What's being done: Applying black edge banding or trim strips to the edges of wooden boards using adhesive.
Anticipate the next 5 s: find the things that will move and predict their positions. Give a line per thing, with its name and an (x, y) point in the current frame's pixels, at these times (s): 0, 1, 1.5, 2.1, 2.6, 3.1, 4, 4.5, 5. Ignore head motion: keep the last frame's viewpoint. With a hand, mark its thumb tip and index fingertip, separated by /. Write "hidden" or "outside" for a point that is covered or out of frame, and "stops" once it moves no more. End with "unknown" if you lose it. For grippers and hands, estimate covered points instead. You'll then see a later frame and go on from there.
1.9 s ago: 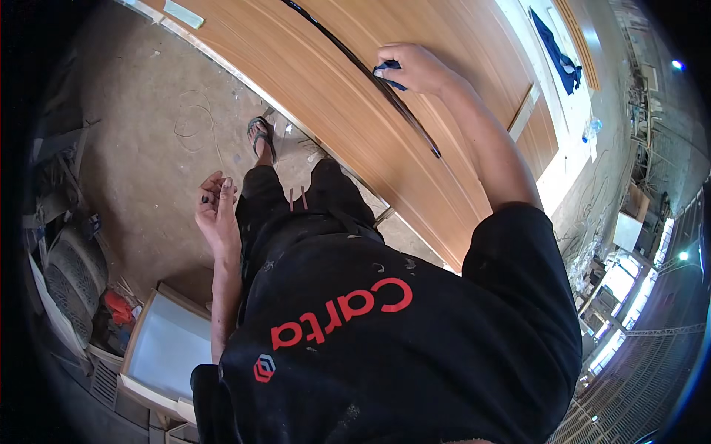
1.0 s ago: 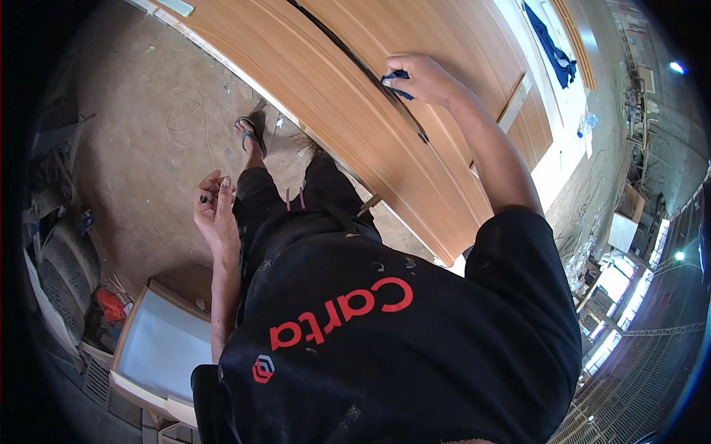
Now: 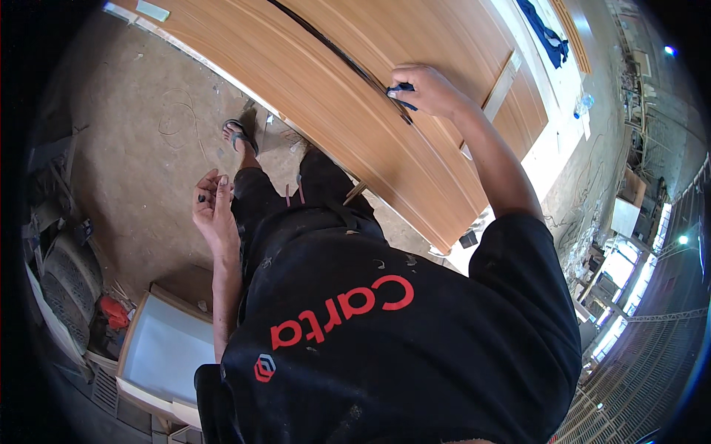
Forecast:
dark blue cloth rag: (402, 92) (398, 151) (396, 171) (425, 123) (395, 105) (353, 35) (154, 114) (160, 79) (177, 18)
small black-tipped stick: (202, 199) (344, 168) (322, 163) (298, 158) (256, 178) (246, 182) (135, 127) (139, 51) outside
left hand: (223, 180)/(219, 172) (376, 183)/(376, 162) (386, 165)/(387, 176) (324, 155)/(325, 147) (281, 168)/(282, 159) (266, 165)/(268, 155) (151, 130)/(160, 115) (158, 63)/(167, 63) outside
right hand: (399, 95)/(401, 89) (388, 153)/(391, 147) (396, 186)/(404, 177) (424, 127)/(424, 117) (397, 104)/(392, 97) (357, 39)/(355, 30) (156, 115)/(154, 132) (185, 72)/(183, 72) (185, 30)/(196, 22)

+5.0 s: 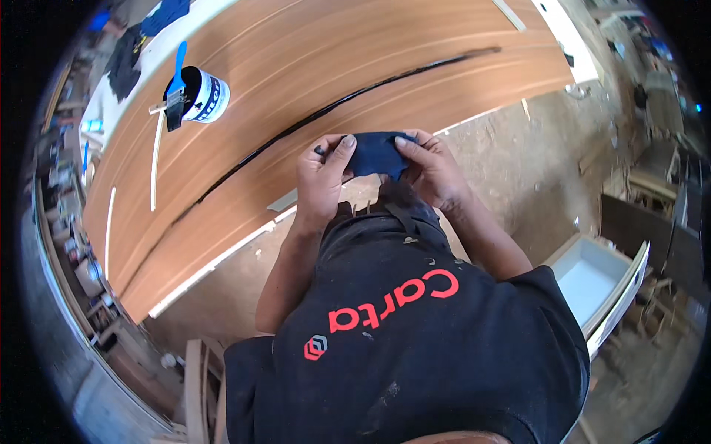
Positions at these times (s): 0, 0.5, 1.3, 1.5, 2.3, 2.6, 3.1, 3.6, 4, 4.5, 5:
dark blue cloth rag: (377, 154) (339, 181) (355, 162) (366, 154) (413, 135) (431, 131) (492, 64) (483, 67) (483, 69) (470, 73) (457, 74)
small black-tipped stick: (320, 151) (303, 161) (290, 128) (329, 165) (378, 125) (405, 120) (377, 124) (339, 134) (326, 143) (319, 152) (312, 160)
left hand: (350, 145)/(354, 146) (334, 167)/(332, 176) (318, 123)/(318, 120) (356, 174)/(358, 166) (410, 136)/(390, 143) (428, 122)/(412, 130) (402, 129)/(397, 126) (366, 136)/(363, 135) (349, 144)/(347, 143) (344, 153)/(343, 152) (336, 159)/(337, 157)
right hand: (398, 149)/(390, 142) (350, 202)/(349, 185) (371, 163)/(372, 150) (368, 174)/(375, 152) (422, 143)/(421, 132) (433, 133)/(424, 122) (491, 73)/(493, 63) (477, 81)/(476, 66) (475, 83)/(472, 68) (463, 82)/(461, 69) (450, 85)/(448, 70)

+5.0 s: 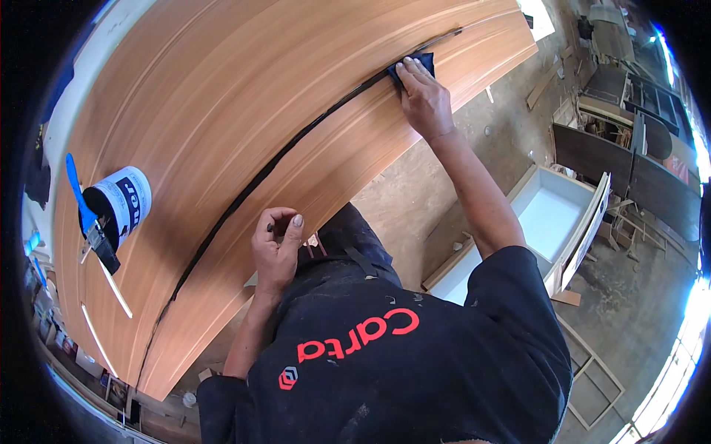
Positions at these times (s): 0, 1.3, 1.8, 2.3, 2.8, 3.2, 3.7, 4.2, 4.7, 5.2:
dark blue cloth rag: (411, 68) (366, 97) (340, 116) (316, 135) (292, 156) (275, 177) (258, 269) (275, 253) (317, 200) (357, 98)
small black-tipped stick: (271, 229) hidden (238, 259) (229, 273) (221, 282) (215, 289) (219, 281) (239, 256) (263, 228) (239, 269)
right hand: (403, 81)/(399, 65) (356, 115)/(354, 96) (330, 136)/(327, 116) unknown

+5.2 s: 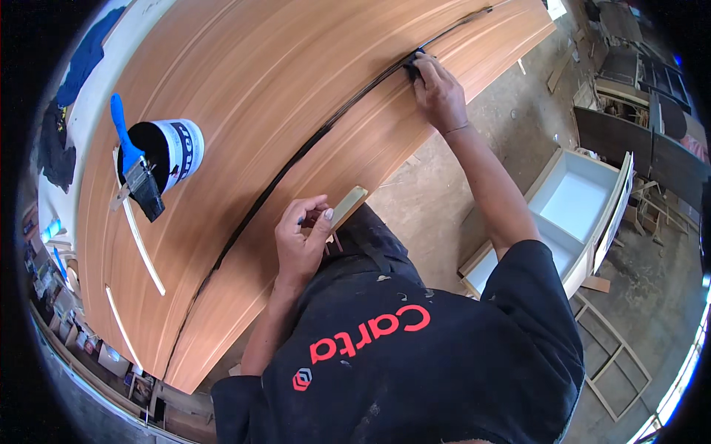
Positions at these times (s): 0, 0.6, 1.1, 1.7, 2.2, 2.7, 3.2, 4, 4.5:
dark blue cloth rag: (414, 63) (387, 84) (357, 109) (325, 138) (305, 159) (289, 177) (265, 207) (270, 275) (302, 243)
small black-tipped stick: (301, 223) (284, 242) (271, 257) (251, 277) (244, 287) (239, 292) (237, 296) (246, 290) (266, 261)
right hand: (416, 75)/(413, 64) (386, 101)/(382, 85) (356, 126)/(351, 112) (322, 154)/(318, 142) (304, 173)/(299, 162) (287, 191)/(284, 181) (268, 221)/(263, 210) (280, 275)/(273, 262) (308, 255)/(298, 243)

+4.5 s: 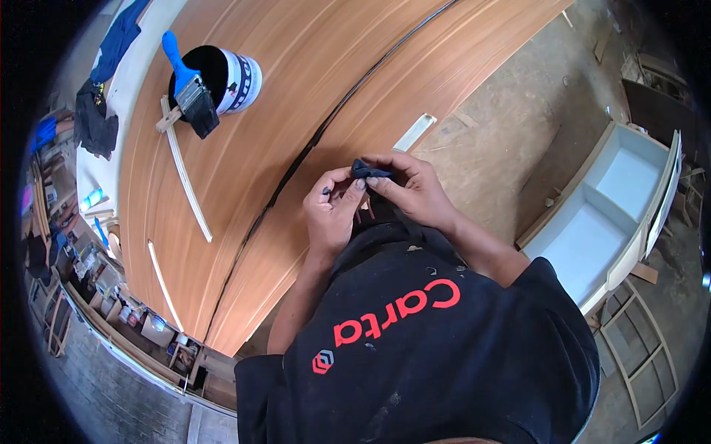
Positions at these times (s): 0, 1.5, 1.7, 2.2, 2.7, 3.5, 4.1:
dark blue cloth rag: (368, 171) (331, 127) (324, 137) (308, 153) (297, 171) (280, 195) (244, 274)
small black-tipped stick: (327, 191) (273, 254) (271, 257) (269, 263) (266, 268) (262, 277) (260, 292)
left hand: (359, 185)/(356, 171) (290, 246)/(293, 239) (287, 251)/(288, 242) (285, 256)/(287, 249) (281, 262)/(283, 255) (276, 270)/(277, 263) (271, 282)/(273, 275)
right hand: (374, 183)/(363, 171) (335, 141)/(327, 132) (328, 151)/(320, 143) (317, 166)/(303, 159) (304, 184)/(292, 178) (286, 206)/(277, 200) (255, 278)/(242, 272)

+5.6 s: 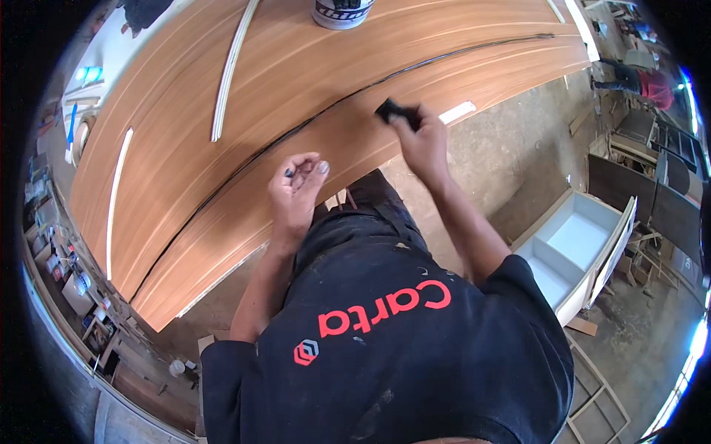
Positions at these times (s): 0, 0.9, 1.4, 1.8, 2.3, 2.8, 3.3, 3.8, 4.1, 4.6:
dark blue cloth rag: (396, 113) (363, 103) (322, 121) (315, 124) (305, 131) (264, 196) (356, 190) (512, 189) (523, 170) (555, 109)
small black-tipped stick: (289, 173) (268, 199) (261, 209) (255, 216) (251, 220) (240, 232) (315, 204) (501, 180) (505, 158) (512, 91)
left hand: (322, 169)/(320, 160) (293, 193)/(293, 186) unknown
right hand: (394, 122)/(394, 114) (365, 116)/(366, 109) (324, 137)/(325, 131) (312, 142)/(319, 135) (305, 146)/(310, 142) (271, 210)/(266, 200) (364, 201)/(361, 189) (506, 195)/(505, 184) (528, 180)/(526, 171) (556, 115)/(553, 107)

